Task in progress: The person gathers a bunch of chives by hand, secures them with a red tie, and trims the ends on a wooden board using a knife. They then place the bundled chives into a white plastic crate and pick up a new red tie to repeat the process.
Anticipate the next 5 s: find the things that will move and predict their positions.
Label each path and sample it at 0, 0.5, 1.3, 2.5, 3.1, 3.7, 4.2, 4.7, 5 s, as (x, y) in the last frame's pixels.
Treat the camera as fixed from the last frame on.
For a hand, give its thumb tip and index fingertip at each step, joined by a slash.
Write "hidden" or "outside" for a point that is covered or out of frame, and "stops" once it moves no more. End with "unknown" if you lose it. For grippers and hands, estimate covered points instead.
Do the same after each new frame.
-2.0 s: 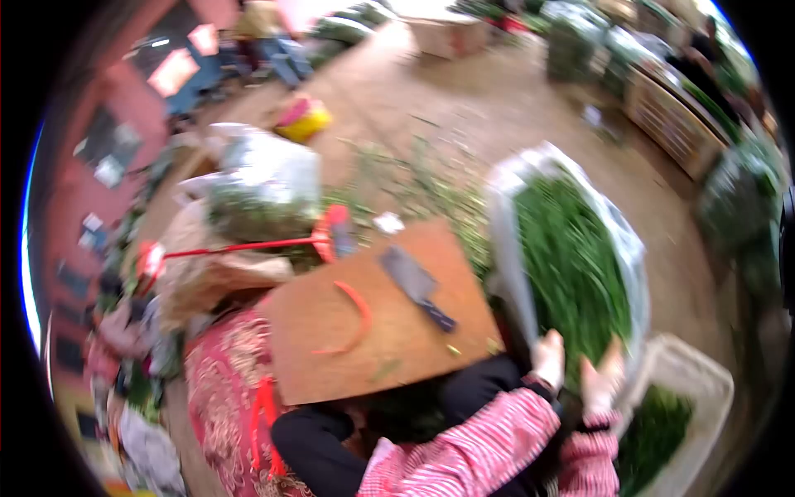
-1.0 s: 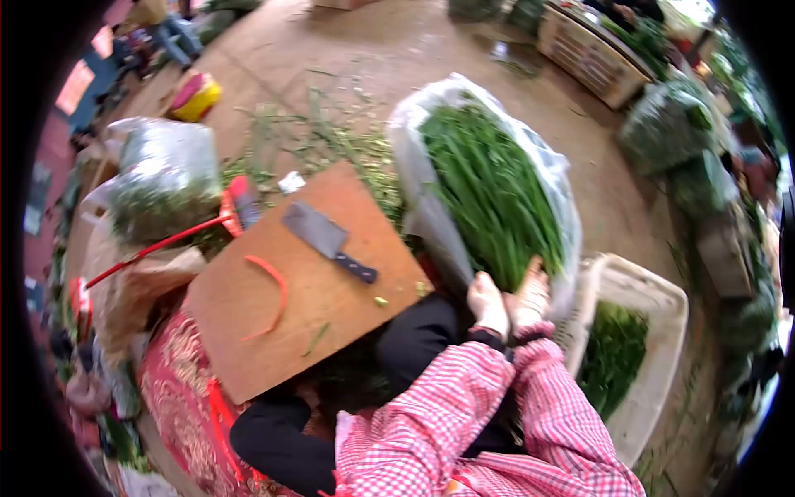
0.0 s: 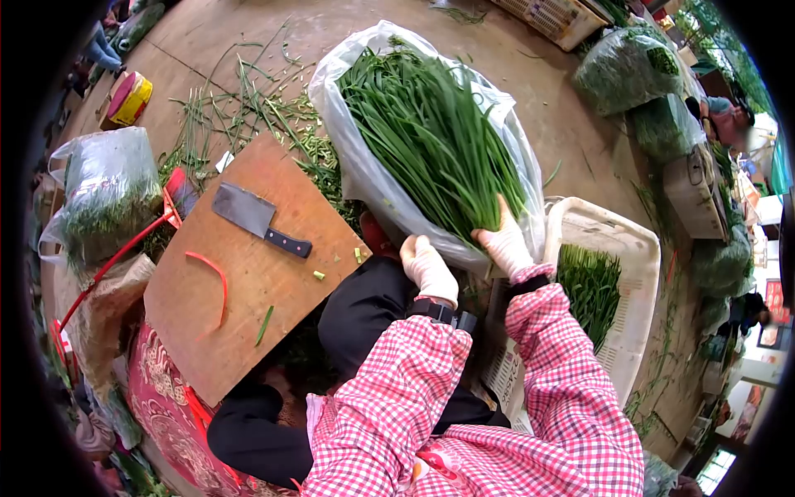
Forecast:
bunch of green chives: hidden hidden hidden (447, 166) (444, 176) (430, 169) stops
left hand: (419, 234)/(417, 231) (440, 233)/(445, 238) (435, 252)/(435, 252) (445, 176)/(467, 183) (451, 206)/(454, 206) (447, 206)/(449, 209) (447, 205)/(454, 214) (451, 208)/(460, 221) (453, 209)/(457, 217)
right hand: (476, 229)/(499, 189) (451, 242)/(490, 196) (464, 228)/(492, 187) (472, 192)/(480, 170) (508, 187)/(520, 147) (507, 221)/(504, 233) (469, 224)/(458, 243) (467, 238)/(454, 253) (468, 248)/(464, 264)

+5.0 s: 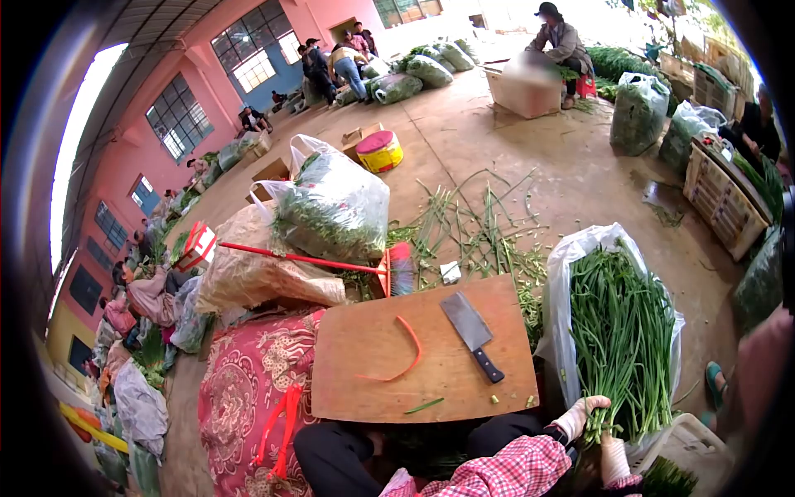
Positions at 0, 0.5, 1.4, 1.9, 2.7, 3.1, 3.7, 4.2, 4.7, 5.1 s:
bunch of green chives: (602, 363) (608, 369) (609, 280) (563, 369) (430, 419) (403, 329) (406, 346) (316, 439) (262, 442) (287, 456)
left hand: (607, 397)/(606, 404) (603, 393)/(604, 396) (547, 374)/(567, 366) (511, 432)/(530, 433) (396, 444)/(415, 400) (404, 366)/(412, 335) (428, 366)/(447, 337) (259, 387)/(270, 394) (198, 413)/(206, 415) (223, 433)/(232, 439)
right hand: (603, 427)/(592, 439) (604, 421)/(635, 381) (602, 415)/(625, 390) (586, 488)/(596, 447) (408, 428)/(408, 412) (378, 367)/(386, 336) (390, 376)/(386, 342) (415, 462)/(418, 468) (415, 480)/(421, 450) (376, 445)/(377, 437)

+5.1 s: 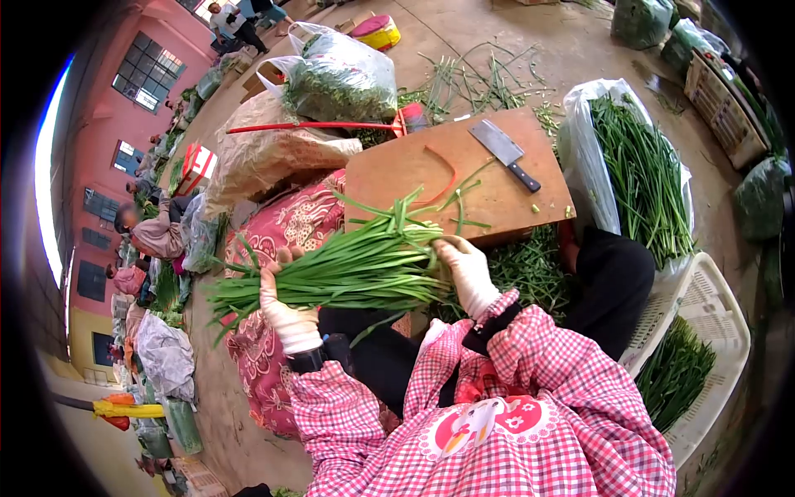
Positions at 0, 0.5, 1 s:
bunch of green chives: (342, 273) (343, 272) (357, 292)
left hand: (263, 268)/(274, 270) (269, 270)/(282, 268) (297, 294)/(314, 292)
right hand: (439, 239)/(436, 236) (444, 257)/(460, 228) (431, 238)/(438, 230)

